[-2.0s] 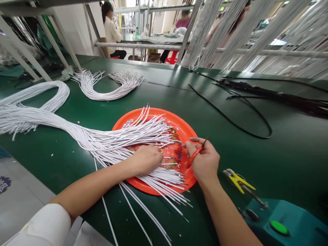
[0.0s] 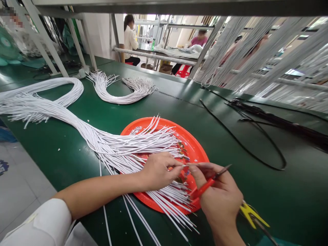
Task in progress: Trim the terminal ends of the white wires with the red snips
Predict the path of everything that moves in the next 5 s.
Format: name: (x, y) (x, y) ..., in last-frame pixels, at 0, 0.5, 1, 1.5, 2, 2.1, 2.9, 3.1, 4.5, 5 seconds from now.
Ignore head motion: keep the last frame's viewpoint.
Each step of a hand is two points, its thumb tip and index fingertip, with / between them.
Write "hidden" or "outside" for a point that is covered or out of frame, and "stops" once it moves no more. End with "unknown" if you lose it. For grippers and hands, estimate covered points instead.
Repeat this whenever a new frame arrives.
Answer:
red-handled snips: (209, 183) (206, 181) (202, 180) (203, 180) (195, 182) (189, 180) (183, 181) (183, 181) (195, 180) (208, 177)
left hand: (180, 167)/(183, 172) (180, 166)/(182, 167) (178, 165)/(182, 168) (180, 167)/(183, 168) (177, 164)/(182, 165) (176, 163)/(181, 161) (180, 166)/(182, 165) (179, 166)/(181, 168) (177, 166)/(180, 172) (179, 166)/(181, 167)
right hand: (191, 166)/(198, 166) (190, 166)/(198, 169) (188, 167)/(195, 170) (187, 166)/(196, 169) (183, 168)/(188, 170) (178, 170)/(182, 172) (176, 170)/(178, 173) (176, 171)/(177, 173) (190, 169)/(189, 165) (191, 162)/(195, 161)

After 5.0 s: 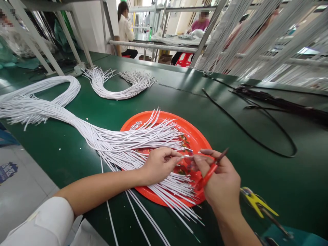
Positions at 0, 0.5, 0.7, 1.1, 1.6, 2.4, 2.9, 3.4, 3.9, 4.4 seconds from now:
red-handled snips: (212, 169) (201, 171) (200, 171) (203, 164) (203, 169) (196, 167) (197, 168) (214, 169) (215, 165) (212, 164)
left hand: (181, 159)/(183, 161) (179, 159)/(182, 161) (179, 158)/(182, 161) (181, 162)/(185, 165) (179, 158)/(182, 158) (178, 156)/(180, 155) (177, 156)/(180, 155) (179, 159)/(182, 160) (172, 167)/(175, 167) (172, 160)/(172, 161)
right hand: (194, 155)/(198, 153) (186, 159)/(191, 157) (188, 160)/(190, 158) (194, 155)/(200, 154) (189, 157)/(195, 155) (189, 162)/(188, 154) (186, 159)/(189, 155) (199, 154)/(205, 155) (203, 151)/(209, 152) (203, 151)/(207, 151)

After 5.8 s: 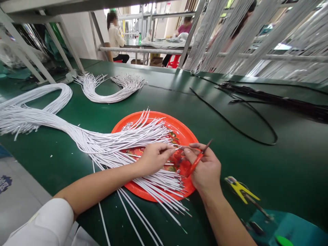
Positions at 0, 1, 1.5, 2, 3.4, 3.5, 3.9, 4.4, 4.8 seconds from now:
red-handled snips: (199, 157) (208, 158) (207, 158) (206, 158) (205, 159) (204, 158) (193, 162) (184, 163) (185, 162)
white wire: hidden hidden hidden (180, 170) (177, 158) (176, 157) (172, 155) stops
left hand: (175, 151)/(177, 156) (177, 179)/(176, 181) (176, 180)/(174, 182) (176, 171)/(179, 172) (176, 164)/(177, 167) (174, 162)/(176, 165) (173, 159)/(173, 160) (169, 156)/(171, 157) (171, 156)/(171, 157)
right hand: (184, 148)/(190, 146) (195, 145)/(202, 146) (194, 145)/(201, 146) (193, 147)/(199, 146) (191, 147)/(198, 147) (189, 148)/(196, 147) (179, 152)/(184, 151) (173, 155)/(177, 153) (178, 158)/(178, 154)

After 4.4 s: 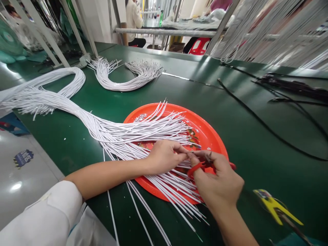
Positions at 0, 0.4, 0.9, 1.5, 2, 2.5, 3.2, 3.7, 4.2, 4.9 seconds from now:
red-handled snips: (205, 165) (206, 163) (204, 164) (208, 161) (206, 162) (207, 161) (238, 164) (234, 164) (232, 164) (231, 162)
white wire: (187, 154) (189, 154) (188, 153) (187, 151) (187, 149) (187, 148) (198, 159) hidden hidden hidden
left hand: (186, 154)/(188, 155) (189, 155)/(188, 156) (190, 155)/(189, 157) (186, 153)/(190, 155) (186, 153)/(189, 155) (186, 152)/(190, 155) (189, 159)/(197, 161) (180, 150)/(182, 153) (175, 167)/(175, 173) (173, 140)/(171, 141)
right hand: (193, 155)/(196, 152) (198, 158)/(198, 153) (194, 155)/(198, 152) (199, 162)/(198, 151) (199, 161)/(195, 149) (204, 161)/(196, 150) (229, 145)/(230, 147) (226, 147)/(228, 147) (222, 147)/(226, 147) (219, 147)/(224, 146)

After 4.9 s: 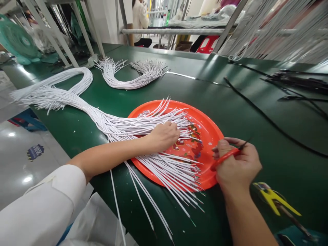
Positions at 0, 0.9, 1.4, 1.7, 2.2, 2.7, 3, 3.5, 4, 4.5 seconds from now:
red-handled snips: (230, 154) (230, 154) (223, 154) (226, 156) (224, 159) (204, 157) (214, 157) (213, 157) (209, 156) (191, 159)
white wire: hidden (201, 146) (195, 146) (193, 143) (194, 146) (187, 144) (191, 145) (189, 145) (189, 144) (186, 141)
left hand: (174, 134)/(172, 136) (195, 144)/(192, 149) (187, 146)/(192, 147) (187, 145)/(191, 147) (191, 147)/(195, 150) (183, 147)/(185, 151) (188, 146)/(189, 147) (185, 146)/(188, 151) (185, 144)/(187, 148) (183, 141)/(186, 143)
right hand: (218, 139)/(224, 140) (219, 139)/(224, 139) (210, 139)/(218, 139) (207, 141)/(215, 139) (200, 144)/(209, 142) (193, 145)/(197, 145) (196, 142)/(204, 143) (195, 142)/(203, 144) (194, 142)/(200, 143) (179, 150)/(179, 149)

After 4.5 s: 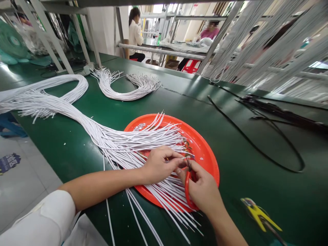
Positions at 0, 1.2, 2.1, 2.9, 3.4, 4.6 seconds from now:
red-handled snips: (189, 178) (209, 174) (198, 177) (207, 174) (199, 176) (210, 169)
left hand: (182, 159)/(184, 161) (182, 163)/(184, 165) (183, 165)/(183, 167) (181, 164)/(183, 165) (179, 162)/(183, 165) (177, 174)/(178, 178)
right hand: (178, 168)/(177, 166) (191, 161)/(197, 161) (187, 165)/(194, 165) (190, 160)/(194, 161) (188, 164)/(191, 163) (200, 157)/(205, 158)

